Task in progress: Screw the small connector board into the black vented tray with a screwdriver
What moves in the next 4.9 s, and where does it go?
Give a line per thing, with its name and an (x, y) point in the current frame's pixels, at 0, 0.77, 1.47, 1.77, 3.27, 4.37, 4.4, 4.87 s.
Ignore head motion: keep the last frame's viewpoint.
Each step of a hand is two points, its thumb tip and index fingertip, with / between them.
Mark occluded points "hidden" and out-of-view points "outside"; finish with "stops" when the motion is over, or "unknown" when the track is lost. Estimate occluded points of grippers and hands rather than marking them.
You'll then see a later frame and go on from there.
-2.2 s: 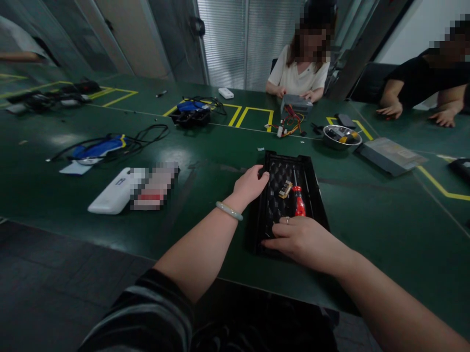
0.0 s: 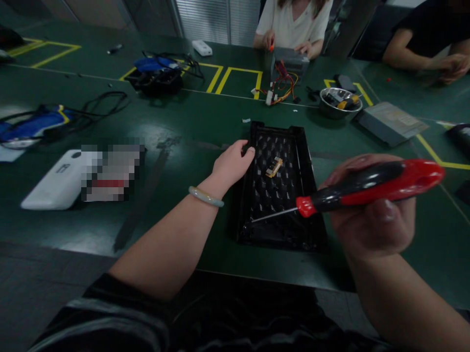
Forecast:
red and black screwdriver: hidden (335, 262) (389, 204) hidden (284, 165) (287, 169) stops
small yellow connector board: (275, 167) (275, 167) (275, 167) (275, 167) (270, 169) (268, 237) stops
left hand: (252, 148)/(248, 143) (252, 148)/(248, 143) (253, 148)/(249, 143) (257, 150)/(255, 138) (263, 169)/(278, 154) (255, 155)/(265, 140) stops

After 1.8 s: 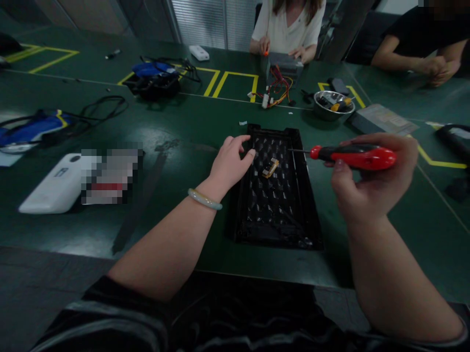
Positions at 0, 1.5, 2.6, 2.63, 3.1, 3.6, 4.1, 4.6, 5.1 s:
small yellow connector board: (271, 168) (267, 170) (265, 236) (265, 236) (265, 236) (264, 237) (264, 238) (269, 238) (269, 238)
left hand: (253, 151)/(251, 140) (259, 170)/(274, 156) (252, 157)/(261, 142) (252, 157)/(261, 142) (252, 157)/(261, 142) (251, 158)/(261, 142) (252, 157)/(261, 142) (270, 201)/(265, 201) (263, 214)/(261, 214)

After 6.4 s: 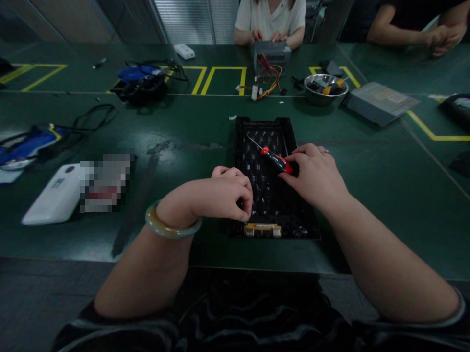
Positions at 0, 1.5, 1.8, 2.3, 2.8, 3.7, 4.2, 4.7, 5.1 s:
red and black screwdriver: (275, 160) (362, 131) (340, 153) (304, 171) (308, 171) (301, 170) (314, 167) (379, 145) (335, 147)
left hand: (246, 217)/(245, 218) (248, 212)/(246, 220) (247, 212)/(245, 219) (249, 213)/(245, 217) (249, 215)/(244, 218) (250, 214)/(244, 216) (249, 213)/(245, 219) (264, 200)/(264, 203) (268, 204)/(267, 207)
right hand: (284, 172)/(287, 162) (315, 159)/(327, 131) (314, 178)/(308, 151) (273, 200)/(277, 176) (270, 203)/(279, 176) (266, 213)/(285, 165) (292, 190)/(292, 160) (333, 132)/(356, 128) (309, 141)/(316, 140)

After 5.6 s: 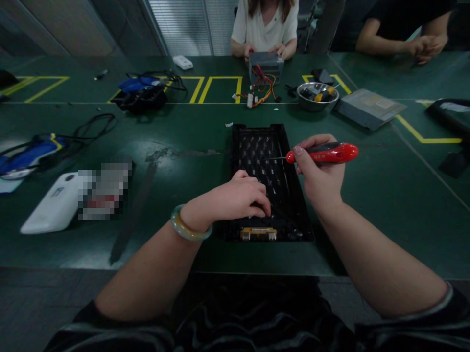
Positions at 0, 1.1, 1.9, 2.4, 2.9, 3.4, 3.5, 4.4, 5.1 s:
red and black screwdriver: (321, 154) (322, 153) (324, 153) (325, 153) (326, 154) (335, 149) (335, 151) (347, 178) (337, 170)
tiny metal screw: hidden (270, 203) (274, 212) hidden hidden hidden hidden (274, 224) (274, 224)
left hand: (268, 215)/(269, 217) (266, 201)/(271, 201) (271, 213)/(283, 212) (277, 221)/(282, 222) (276, 226)/(275, 226) (277, 224)/(275, 225) (278, 224)/(276, 225) (269, 221)/(274, 224) (271, 220)/(274, 224)
right hand: (297, 149)/(303, 148) (297, 148)/(304, 148) (300, 147)/(307, 147) (300, 146)/(307, 147) (301, 148)/(307, 148) (306, 146)/(313, 143) unknown

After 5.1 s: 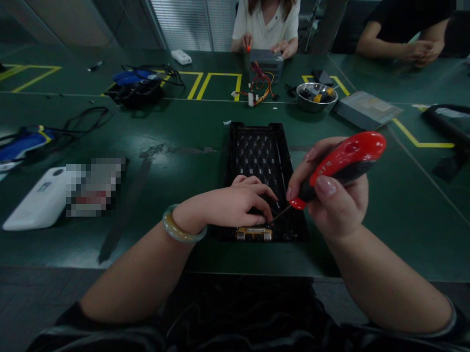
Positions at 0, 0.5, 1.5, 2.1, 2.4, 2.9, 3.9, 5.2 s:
red and black screwdriver: (335, 171) (333, 172) (388, 143) (322, 146) stops
tiny metal screw: (269, 225) (270, 225) hidden (261, 192) (265, 189) (277, 222) hidden hidden
left hand: (267, 221)/(269, 225) (266, 221)/(269, 225) (268, 206)/(274, 205) (259, 192)/(259, 191) (264, 191)/(263, 190) (274, 218)/(273, 221) (277, 226)/(275, 232) (273, 227)/(274, 231)
right hand: (316, 180)/(315, 160) (312, 195)/(315, 157) (379, 139)/(385, 130) (305, 147)/(319, 136) (303, 150)/(318, 135) stops

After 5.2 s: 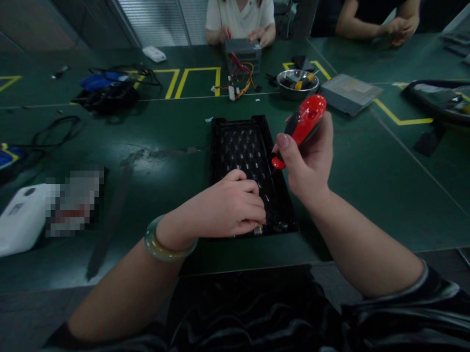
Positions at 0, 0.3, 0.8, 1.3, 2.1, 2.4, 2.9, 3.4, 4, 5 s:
red and black screwdriver: (298, 131) (342, 124) (338, 141) (324, 157) (325, 177) (330, 178) (302, 163) (359, 106) (257, 161) (254, 172)
left hand: (261, 222)/(263, 225) (263, 223)/(262, 225) (264, 222)/(260, 223) (263, 224)/(264, 223) (261, 229)/(264, 222) (261, 228)/(263, 221) (261, 227)/(264, 220) (261, 227)/(266, 221) (225, 151)/(231, 148) (217, 156)/(213, 134)
right hand: (281, 141)/(293, 121) (323, 129)/(337, 111) (333, 143)/(324, 130) (282, 180)/(312, 144) (290, 208)/(313, 148) unknown

